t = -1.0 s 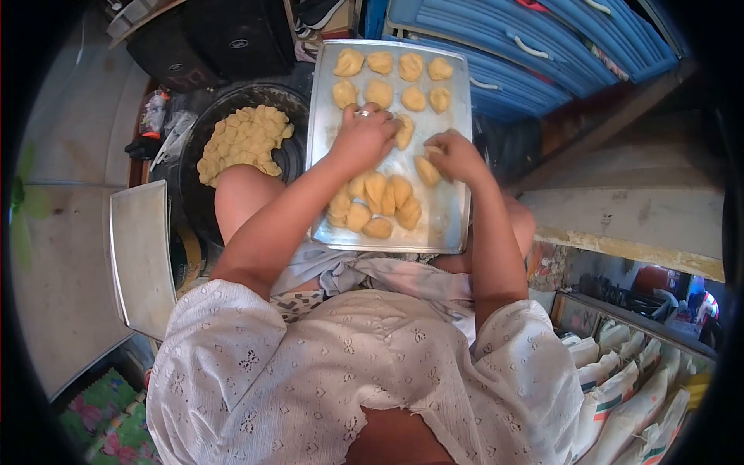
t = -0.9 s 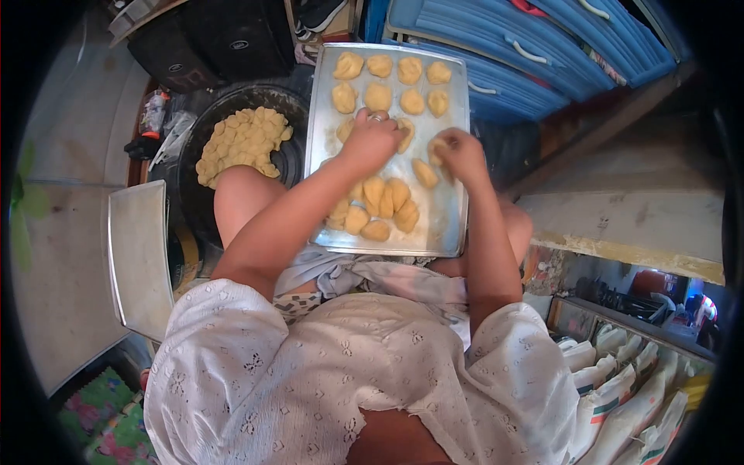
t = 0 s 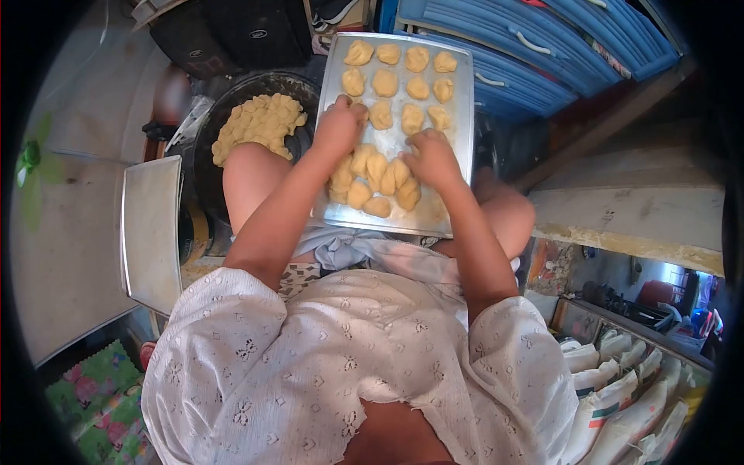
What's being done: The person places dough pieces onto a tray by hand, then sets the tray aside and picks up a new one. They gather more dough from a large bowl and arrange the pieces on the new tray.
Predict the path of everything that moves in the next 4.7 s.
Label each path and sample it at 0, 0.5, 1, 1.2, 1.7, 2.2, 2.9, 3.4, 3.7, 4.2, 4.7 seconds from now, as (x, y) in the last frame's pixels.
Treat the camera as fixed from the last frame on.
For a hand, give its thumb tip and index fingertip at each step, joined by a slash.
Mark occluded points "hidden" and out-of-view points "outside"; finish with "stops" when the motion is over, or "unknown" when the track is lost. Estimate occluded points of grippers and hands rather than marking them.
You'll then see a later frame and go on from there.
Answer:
dough piece: (420, 153) (426, 164) (435, 153) (435, 153) (435, 153) (433, 153) (430, 152) (433, 154) stops
dough piece: (400, 171) (400, 171) (399, 179) (413, 156) (409, 151) hidden hidden hidden hidden hidden hidden
dough piece: (362, 158) (365, 160) (364, 179) (364, 170) (378, 148) (374, 152) stops
dough piece: (377, 167) (377, 167) (377, 167) (377, 167) (373, 180) (385, 156) (407, 156) stops
dough piece: (388, 180) (388, 180) (388, 180) (388, 180) (388, 180) (388, 180) (388, 180) (388, 180) (388, 180) (388, 180) (394, 199)
dough piece: (377, 207) (377, 207) (377, 207) (377, 207) (377, 207) (377, 207) (377, 207) (377, 207) (377, 207) (386, 200) (368, 195)
dough piece: hidden hidden hidden hidden hidden (344, 171) (347, 147) stops
left hand: (361, 125)/(363, 113) (362, 156)/(361, 147) (361, 189)/(367, 166) (357, 183)/(363, 161) (372, 153)/(377, 139) (343, 178)/(342, 165) (355, 123)/(356, 108) (377, 159)/(374, 140) (386, 163)/(381, 144) (401, 213)/(404, 191) (373, 198)/(377, 183)
right hand: (407, 153)/(411, 142) (419, 166)/(418, 152) (407, 185)/(401, 167) (410, 170)/(409, 151) (377, 189)/(381, 170) (394, 158)/(393, 143) (426, 158)/(425, 145) (406, 168)/(406, 148) (419, 163)/(423, 145) (436, 202)/(433, 187) (417, 205)/(412, 190)

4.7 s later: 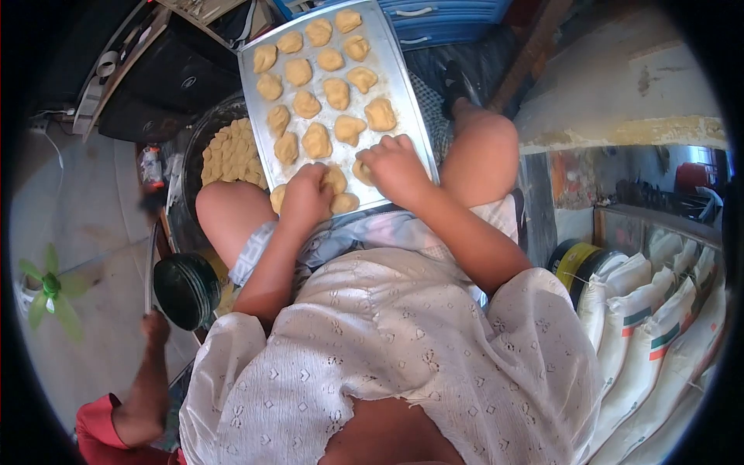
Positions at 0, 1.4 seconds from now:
left hand: (327, 185)/(326, 170) (301, 226)/(296, 184)
right hand: (376, 172)/(364, 160) (335, 213)/(317, 200)

